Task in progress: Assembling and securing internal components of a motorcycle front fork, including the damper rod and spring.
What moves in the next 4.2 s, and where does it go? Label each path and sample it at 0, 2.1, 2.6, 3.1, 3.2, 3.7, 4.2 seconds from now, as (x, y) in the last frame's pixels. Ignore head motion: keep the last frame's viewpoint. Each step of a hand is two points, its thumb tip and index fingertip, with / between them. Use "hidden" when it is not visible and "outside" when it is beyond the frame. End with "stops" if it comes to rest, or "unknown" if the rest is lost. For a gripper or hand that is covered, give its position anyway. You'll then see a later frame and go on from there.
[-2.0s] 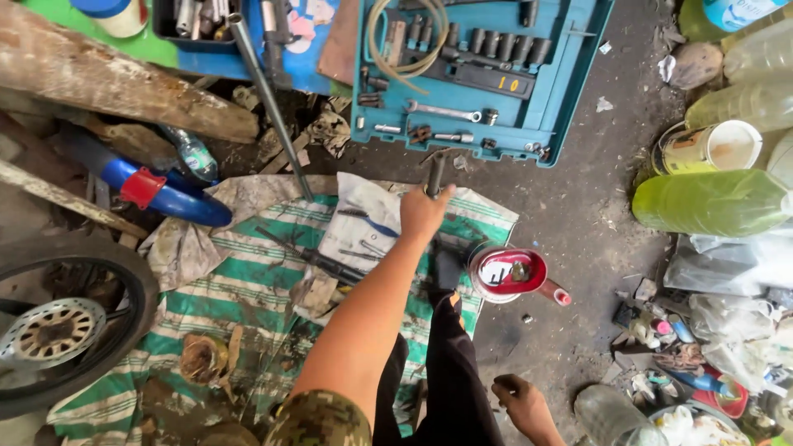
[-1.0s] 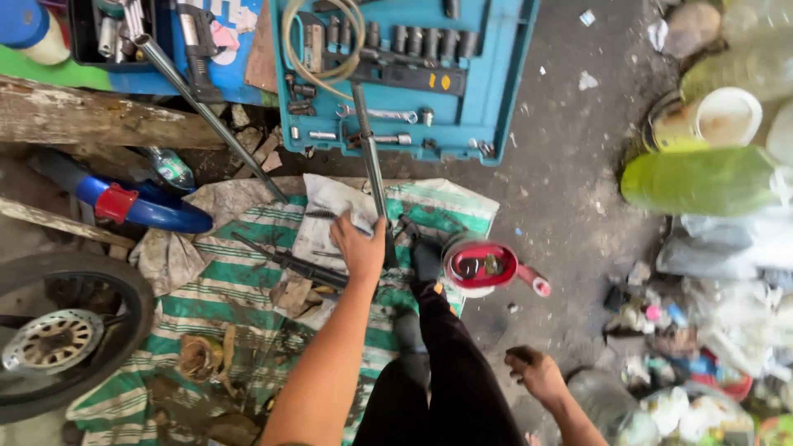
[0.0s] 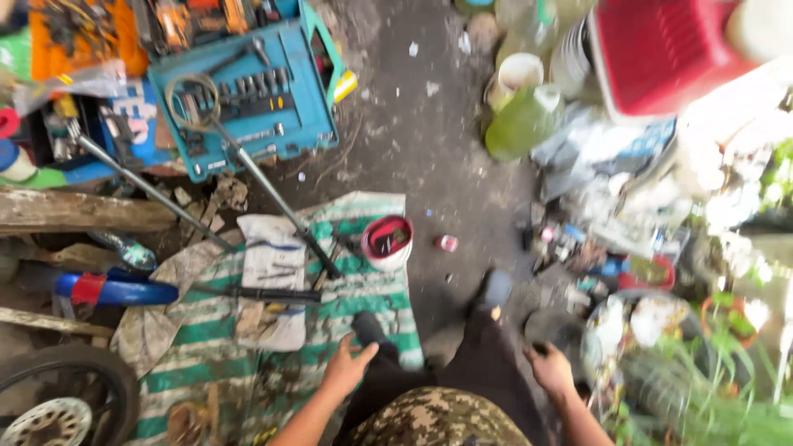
left hand: (375, 341)/(355, 336) outside outside outside outside outside outside

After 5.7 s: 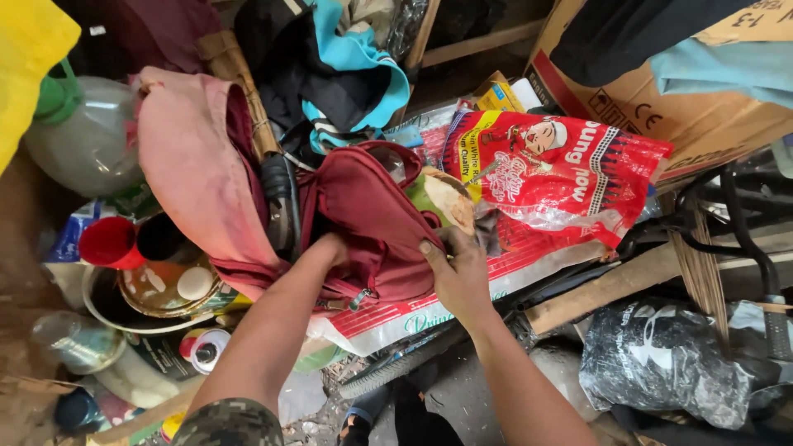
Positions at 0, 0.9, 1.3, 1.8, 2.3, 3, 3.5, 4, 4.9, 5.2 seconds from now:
faded maroon backpack: (332, 217) (327, 213) (315, 217) (329, 214) stops
metal puller tool with T-handle screw: hidden hidden hidden (354, 213) (402, 200) (539, 306) (519, 365) (473, 364) outside outside
red and white plastic wrapper: hidden (337, 253) (342, 249) (346, 255) (355, 239) (346, 253) stops
small off-white plug: hidden hidden hidden (357, 205) (418, 199) hidden hidden (552, 332) (351, 226) (351, 226)
left hand: (341, 267)/(347, 248) (348, 241)/(339, 236) (349, 219)/(347, 222) (348, 195)/(348, 206) (343, 204)/(343, 199) (500, 333)/(515, 290) (497, 360)/(503, 333) (444, 366)/(469, 335) outside/(389, 430) outside
right hand: (423, 245)/(427, 244) (430, 238)/(437, 234) (370, 237)/(366, 223) (348, 244)/(368, 214) (392, 215)/(407, 181) (525, 318)/(559, 285) (539, 384)/(529, 356) (580, 350)/(571, 343) outside outside

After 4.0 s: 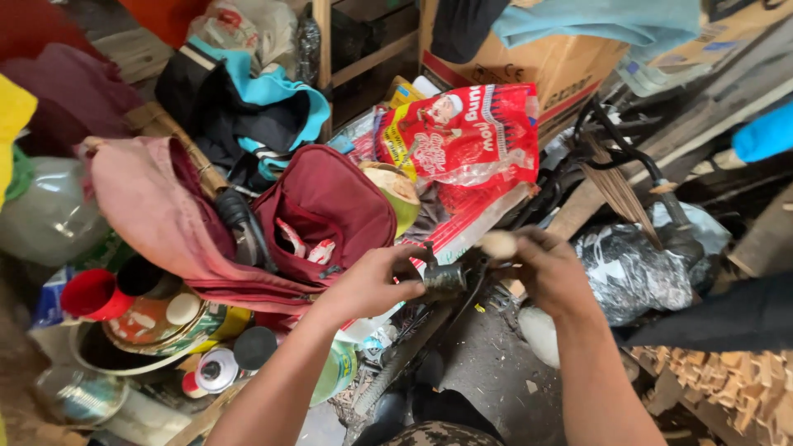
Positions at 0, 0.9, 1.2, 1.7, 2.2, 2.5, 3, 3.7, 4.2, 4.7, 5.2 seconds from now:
metal puller tool with T-handle screw: (440, 279) (398, 383) outside outside outside outside outside outside outside outside outside
small off-white plug: (498, 244) (312, 228) (312, 228) hidden hidden hidden hidden hidden hidden hidden hidden
left hand: (418, 287)/(430, 260) (409, 409)/(394, 367) outside outside outside outside outside outside outside unknown
right hand: (518, 243)/(511, 241) (476, 410)/(467, 412) outside outside outside outside outside outside outside outside outside

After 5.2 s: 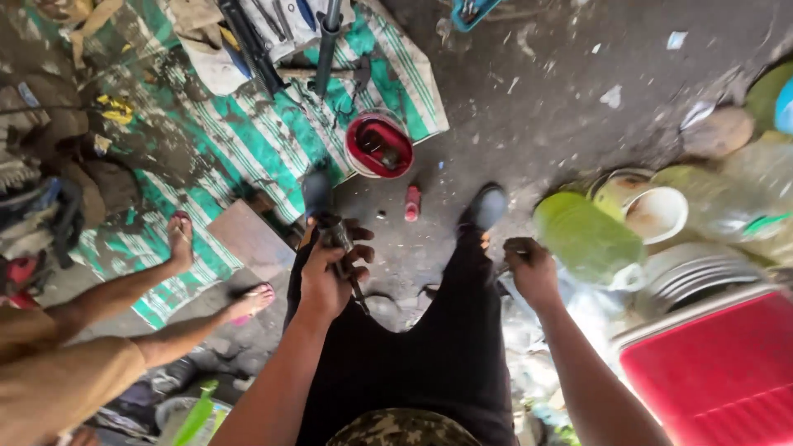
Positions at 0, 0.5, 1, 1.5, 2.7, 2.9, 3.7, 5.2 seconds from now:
metal puller tool with T-handle screw: (337, 248) (296, 218) (301, 208) (280, 219) (97, 159) (10, 122) outside (46, 110)
small shiny metal nut: (380, 214) (380, 214) (382, 217) (327, 225) hidden hidden hidden hidden
left hand: (342, 253)/(354, 223) (300, 219)/(313, 213) (299, 196)/(314, 212) (289, 205)/(295, 211) (70, 171)/(142, 139) outside/(45, 91) outside outside
right hand: (508, 251)/(507, 243) (364, 235)/(365, 237) (387, 214)/(378, 226) (329, 216)/(332, 222) (218, 228)/(211, 219) (91, 218)/(112, 186) outside/(18, 219) (163, 223)/(158, 206)

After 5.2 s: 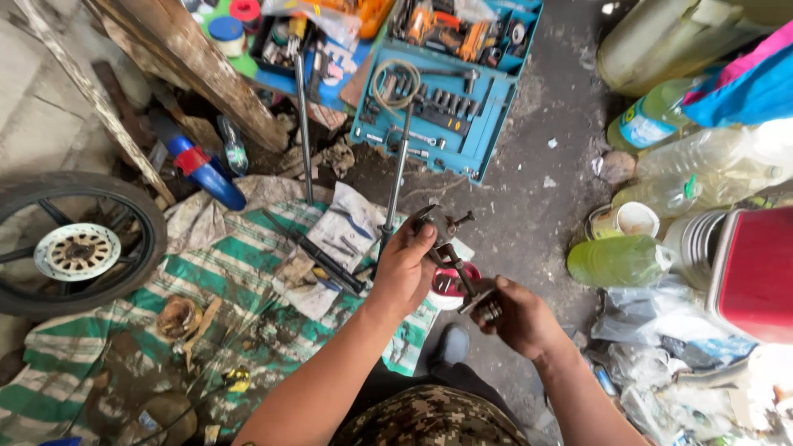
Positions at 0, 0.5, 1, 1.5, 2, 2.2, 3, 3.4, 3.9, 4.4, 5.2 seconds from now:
metal puller tool with T-handle screw: (446, 250) (457, 247) (471, 277) (467, 303) (473, 305) (471, 315) (472, 302) (466, 295) (465, 301) (461, 296) (458, 301)
left hand: (431, 229)/(435, 216) (433, 237)/(422, 216) (446, 266)/(430, 246) (441, 294)/(420, 276) (448, 307)/(425, 285) (447, 311)/(425, 286) (444, 299)/(428, 283) (439, 289)/(425, 272) (441, 295)/(423, 277) (432, 291)/(418, 279) (431, 297)/(418, 285)
right hand: (499, 277)/(471, 292) (557, 300)/(547, 276) (538, 330)/(532, 328) (559, 330)/(554, 333) (587, 319)/(536, 330) (530, 359)/(534, 345) (536, 346)/(537, 322) (528, 337)/(529, 322) (531, 341)/(535, 328) (560, 327)/(557, 324) (543, 340)/(541, 325)

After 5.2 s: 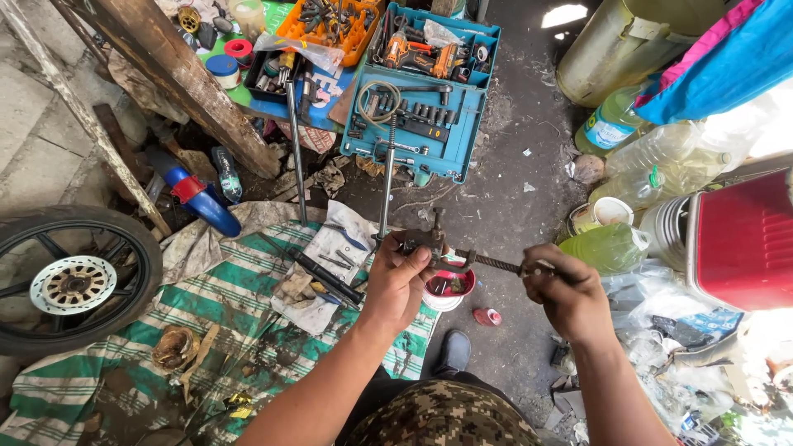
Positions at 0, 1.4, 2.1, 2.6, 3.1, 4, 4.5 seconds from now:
left hand: (427, 249)/(415, 242) (424, 254)/(419, 247) (421, 252)/(414, 238) (427, 258)/(425, 247) (439, 268)/(429, 244) (438, 277)/(426, 246) (438, 277)/(426, 245)
right hand: (530, 279)/(526, 267) (544, 270)/(527, 257) (528, 277)/(508, 270) (526, 284)/(518, 277) (565, 255)/(551, 244) (547, 252)/(518, 275) (533, 278)/(526, 258)

